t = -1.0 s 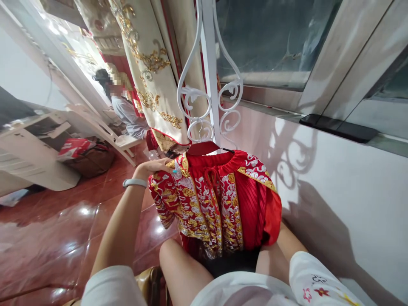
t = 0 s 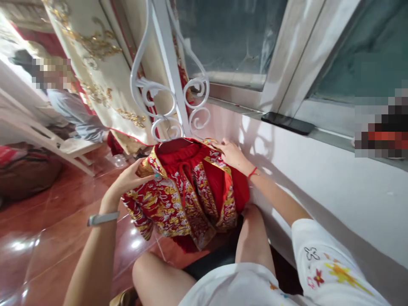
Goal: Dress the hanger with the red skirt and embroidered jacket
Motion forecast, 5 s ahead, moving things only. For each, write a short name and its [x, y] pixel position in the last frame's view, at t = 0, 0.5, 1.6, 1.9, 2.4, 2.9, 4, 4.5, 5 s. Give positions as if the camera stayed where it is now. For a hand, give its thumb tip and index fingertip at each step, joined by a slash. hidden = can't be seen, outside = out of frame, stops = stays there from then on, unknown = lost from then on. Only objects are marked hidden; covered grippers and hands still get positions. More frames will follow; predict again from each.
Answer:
red and gold embroidered jacket: [172, 200] [179, 196] [184, 189] [185, 184] [189, 185] [193, 179] [190, 184] [189, 187] [192, 188]
left hand: [155, 176]/[150, 161] [151, 170]/[145, 167] [169, 182]/[151, 173] [175, 175]/[159, 166] [185, 178]/[177, 167] [191, 224]/[187, 224] [203, 235]/[199, 226] stops
right hand: [221, 154]/[209, 145] [226, 145]/[213, 137] [203, 181]/[205, 162] [193, 180]/[199, 163] [202, 183]/[204, 170] [212, 208]/[211, 210] [211, 237]/[212, 231] stops

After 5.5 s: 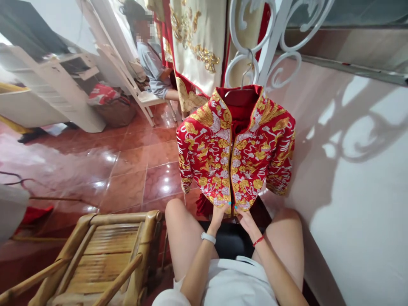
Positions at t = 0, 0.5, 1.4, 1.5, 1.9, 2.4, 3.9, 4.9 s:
red and gold embroidered jacket: [232, 155] [230, 148] [230, 144] [230, 143] [230, 144] [231, 141] [232, 142] [232, 145]
left hand: [230, 204]/[224, 194] [231, 203]/[227, 193] [231, 204]/[226, 194] [231, 204]/[225, 194] [231, 205]/[226, 195] [232, 205]/[225, 194] [232, 206]/[228, 198] [227, 204]/[215, 202]
right hand: [234, 209]/[237, 203] [234, 208]/[235, 201] [235, 208]/[237, 199] [235, 207]/[238, 199] [235, 207]/[238, 200] [235, 208]/[238, 198] [243, 204]/[247, 203] [230, 191]/[235, 196]

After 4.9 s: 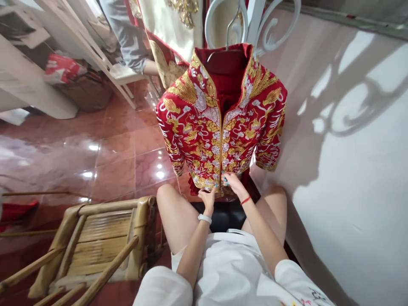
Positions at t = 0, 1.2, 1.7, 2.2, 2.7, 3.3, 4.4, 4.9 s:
left hand: [217, 186]/[206, 185] [220, 161]/[219, 149] [219, 159]/[219, 150] [148, 104]/[148, 103] [148, 86]/[153, 92] [179, 104]/[169, 83] [176, 143]/[173, 136] [189, 144]/[186, 139]
right hand: [220, 173]/[225, 178] [220, 152]/[225, 158] [222, 94]/[225, 93] [271, 82]/[270, 79] [282, 73]/[275, 81] [269, 98]/[267, 90] [263, 143]/[270, 138] [249, 140]/[254, 138]

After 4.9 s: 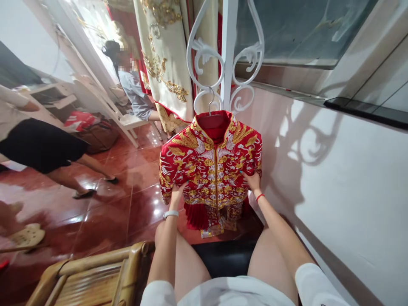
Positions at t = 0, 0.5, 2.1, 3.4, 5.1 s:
red and gold embroidered jacket: [215, 166] [214, 166] [210, 168] [205, 166] [158, 211]
right hand: [241, 172]/[246, 170] [246, 202]/[249, 197] [235, 151]/[235, 151] [254, 200]/[265, 194] [246, 158]/[247, 157]

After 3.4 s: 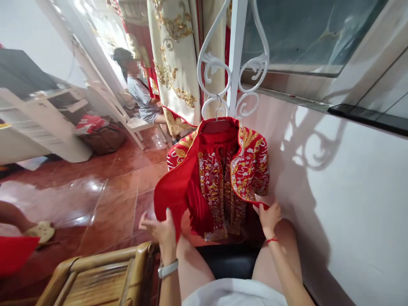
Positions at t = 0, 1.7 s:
red and gold embroidered jacket: [210, 168] [166, 211]
left hand: [174, 206]/[157, 208] [163, 198]/[172, 199]
right hand: [259, 202]/[270, 197] [251, 161]/[251, 160]

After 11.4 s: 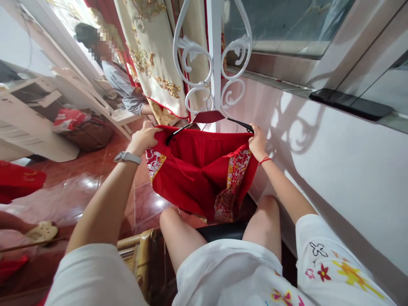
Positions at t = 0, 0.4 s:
red pleated skirt with embroidered panels: [201, 173] [208, 178]
left hand: [154, 141]/[161, 130] [180, 135]/[180, 130]

